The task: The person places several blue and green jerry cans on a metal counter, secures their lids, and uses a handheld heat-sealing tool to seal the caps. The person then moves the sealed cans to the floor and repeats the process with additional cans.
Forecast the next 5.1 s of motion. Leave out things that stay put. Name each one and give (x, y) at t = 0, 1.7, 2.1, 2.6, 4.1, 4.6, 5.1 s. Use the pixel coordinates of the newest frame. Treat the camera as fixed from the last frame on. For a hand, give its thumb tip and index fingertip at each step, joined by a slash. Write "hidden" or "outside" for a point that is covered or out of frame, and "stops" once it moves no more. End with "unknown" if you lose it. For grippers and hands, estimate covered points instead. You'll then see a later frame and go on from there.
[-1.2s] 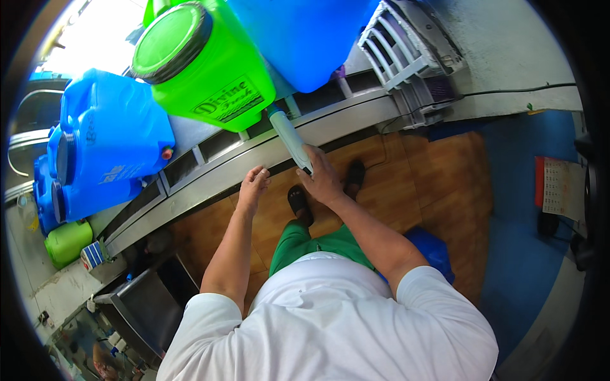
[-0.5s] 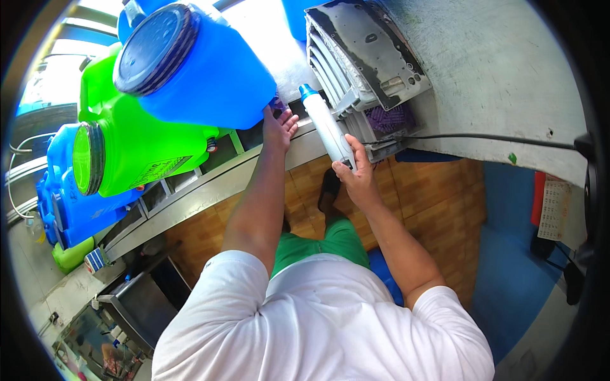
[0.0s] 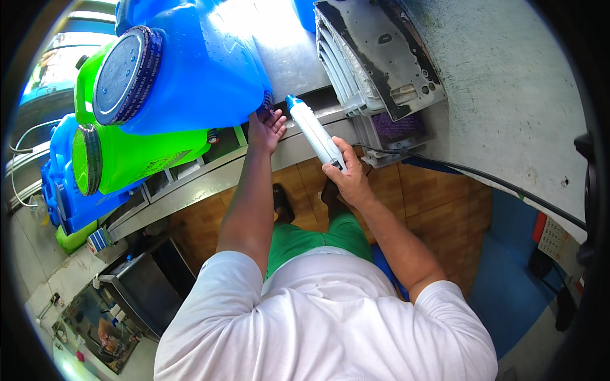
white heat gun with blue nozzle: (316, 134) (313, 138) (307, 124) (306, 128) (271, 164) (251, 161) (248, 175)
left hand: (248, 105)/(270, 107) (253, 102)/(265, 104) (254, 99)/(265, 102) (255, 98)/(265, 100) (251, 157)/(257, 152) (217, 216)/(215, 208) (214, 209)/(212, 200)
right hand: (325, 166)/(334, 140) (326, 163)/(325, 145) (321, 146)/(319, 130) (322, 148)/(318, 134) (276, 189)/(285, 165) (265, 173)/(280, 154) (293, 176)/(304, 151)

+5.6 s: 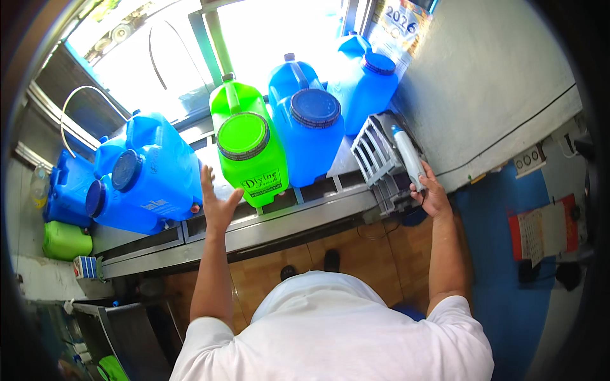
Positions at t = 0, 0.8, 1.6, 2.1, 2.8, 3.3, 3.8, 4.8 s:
white heat gun with blue nozzle: (409, 158) (392, 97) (365, 84) stops
left hand: (243, 191)/(206, 167) (215, 102)/(204, 96) (238, 86)/(231, 87) (234, 79)/(230, 83) (237, 79)/(236, 82) (239, 79)/(237, 81) (238, 79)/(235, 80) (240, 85)/(232, 83)
right hand: (420, 176)/(419, 161) (388, 108)/(390, 96) (288, 67)/(294, 65) (288, 64)/(294, 61) stops

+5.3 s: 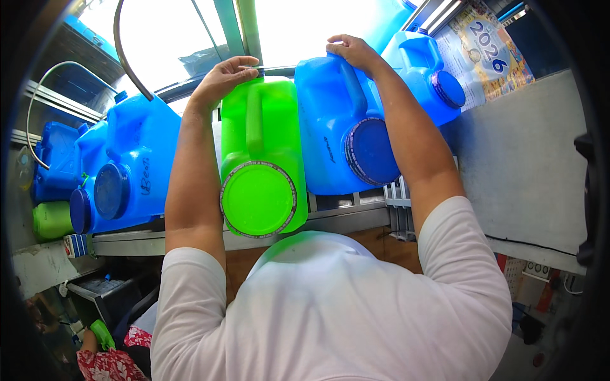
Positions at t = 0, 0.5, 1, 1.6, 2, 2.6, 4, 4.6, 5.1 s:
green Divine jerry can: (262, 157) (262, 157) (262, 157) (262, 157) (268, 163) (257, 163) (268, 155) (274, 160) (283, 173)
blue jerry can with dark sealed lid: (340, 126) (340, 126) (340, 126) (340, 126) (342, 131) (329, 134) (360, 136) (369, 150) (372, 191)
left hand: (260, 70)/(259, 62) (265, 69)/(260, 66) (248, 71)/(239, 62) (262, 236)/(230, 173) (283, 234)/(254, 173) (282, 242)/(239, 166) (275, 226)/(259, 167) (271, 218)/(264, 157) (271, 212)/(285, 149)
right hand: (328, 47)/(329, 43) (326, 46)/(327, 44) (320, 45)/(328, 40) (365, 168)/(360, 113) (364, 173)/(356, 117) (266, 210)/(251, 167) (369, 170)/(385, 119) (381, 128)/(399, 96) (377, 155)/(386, 117)

